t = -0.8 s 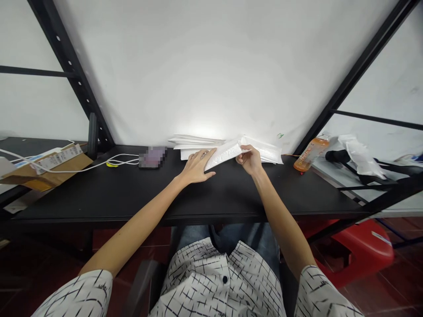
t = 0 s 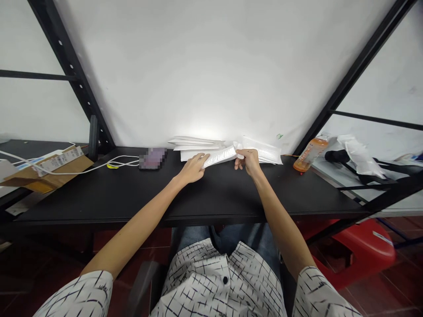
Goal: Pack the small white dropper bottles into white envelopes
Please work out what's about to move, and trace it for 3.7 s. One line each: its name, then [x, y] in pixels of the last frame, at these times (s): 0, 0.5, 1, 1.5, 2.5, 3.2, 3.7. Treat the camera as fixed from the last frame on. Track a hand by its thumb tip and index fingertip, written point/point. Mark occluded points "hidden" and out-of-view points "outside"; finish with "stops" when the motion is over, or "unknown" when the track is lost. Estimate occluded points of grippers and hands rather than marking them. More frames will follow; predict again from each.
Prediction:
white paper envelope: [211, 161] [211, 160] [210, 158] [202, 121] [195, 139] [198, 136] [199, 139]
left hand: [202, 168]/[210, 155] [200, 169]/[208, 156] [199, 166]/[207, 155] [195, 124]/[199, 120] [200, 145]/[202, 134] [205, 138]/[206, 136] [203, 142]/[205, 136]
right hand: [236, 151]/[238, 159] [235, 148]/[239, 159] [236, 145]/[240, 157] [246, 138]/[238, 154] [220, 164]/[225, 174] stops

